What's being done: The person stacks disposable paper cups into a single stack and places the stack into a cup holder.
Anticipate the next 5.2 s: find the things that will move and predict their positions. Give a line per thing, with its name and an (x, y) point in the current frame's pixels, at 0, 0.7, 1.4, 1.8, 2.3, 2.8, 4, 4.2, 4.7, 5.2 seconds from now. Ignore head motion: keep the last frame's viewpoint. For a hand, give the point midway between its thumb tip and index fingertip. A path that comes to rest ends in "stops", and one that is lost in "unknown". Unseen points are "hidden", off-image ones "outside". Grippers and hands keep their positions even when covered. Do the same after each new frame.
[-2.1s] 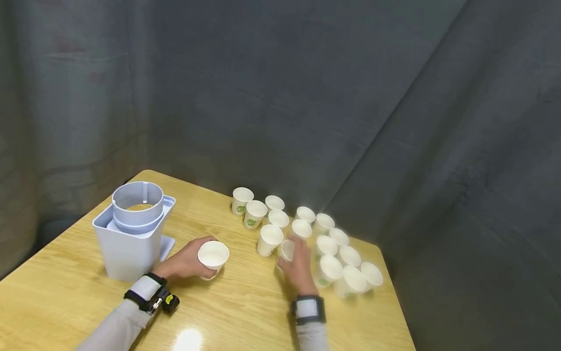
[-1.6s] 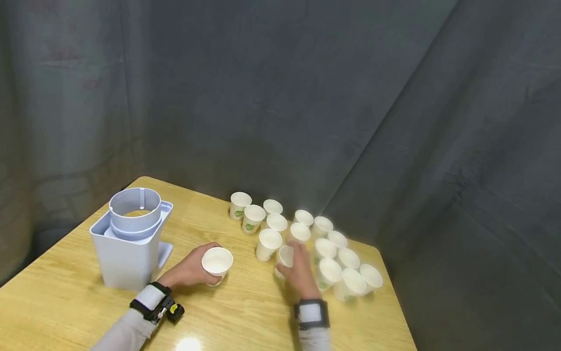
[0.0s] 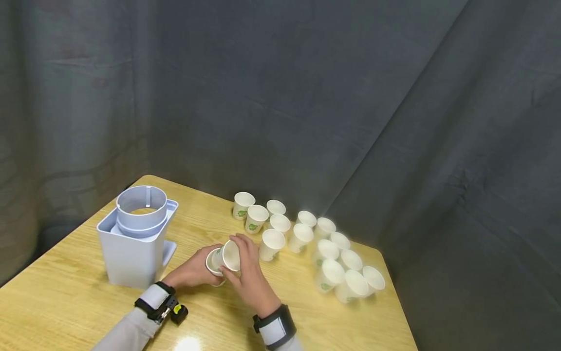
white paper cup with green print: (227, 257) (219, 258) (221, 262) (223, 263) (223, 263) (223, 263) (221, 267) (220, 268) stops
white paper cup with green print: (272, 244) (272, 244) (272, 244) (268, 243) (266, 244) (264, 259) (238, 249) (231, 251) (225, 255) (219, 262)
right hand: (225, 255) (220, 253) (226, 250) (269, 233) (267, 237) (264, 253) (242, 237) (236, 242) (221, 249) (211, 260)

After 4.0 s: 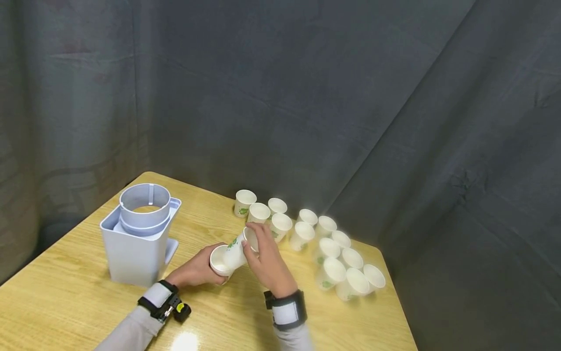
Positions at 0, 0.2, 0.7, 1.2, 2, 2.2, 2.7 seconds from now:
white paper cup with green print: (241, 248) (235, 250) (229, 253) (222, 260) stops
right hand: (245, 236) (239, 240) (224, 247) (214, 258) (237, 228) (251, 216) (250, 214)

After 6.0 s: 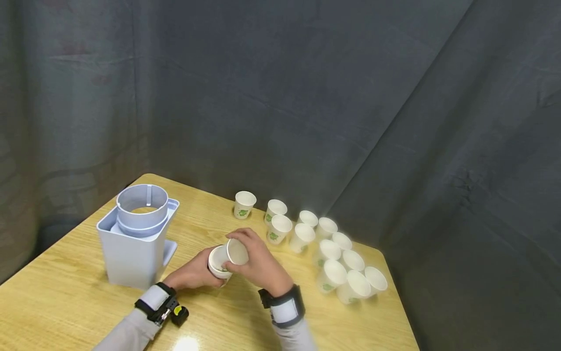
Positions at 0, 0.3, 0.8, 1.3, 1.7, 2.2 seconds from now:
right hand: (226, 253) (224, 251) (218, 257) (221, 251) (238, 211) (237, 198)

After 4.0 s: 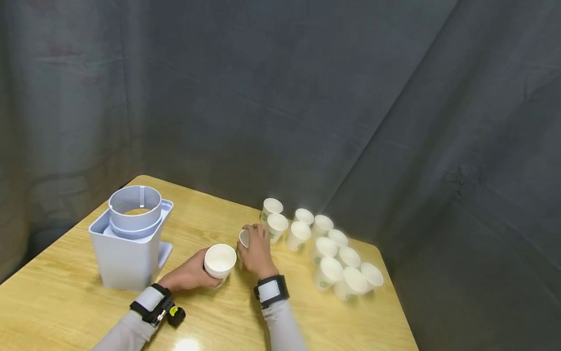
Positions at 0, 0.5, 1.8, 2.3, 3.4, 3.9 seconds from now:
white paper cup with green print: (245, 241) (244, 249) (228, 250) (223, 254) stops
right hand: (241, 237) (241, 242) (223, 244) (218, 246) (234, 233) (271, 218)

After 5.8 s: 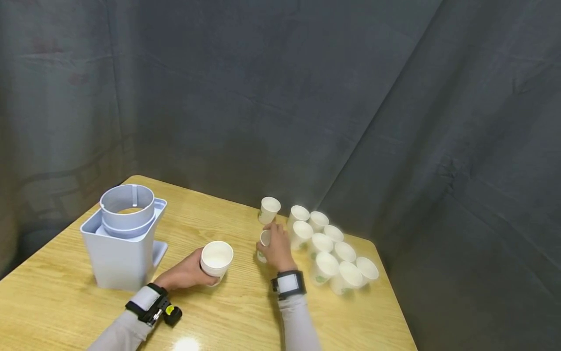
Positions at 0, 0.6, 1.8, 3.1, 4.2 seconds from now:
white paper cup with green print: (265, 245) (254, 234) (225, 247) (214, 256) (217, 255)
right hand: (263, 239) (261, 222) (220, 240) (201, 258) (262, 203)

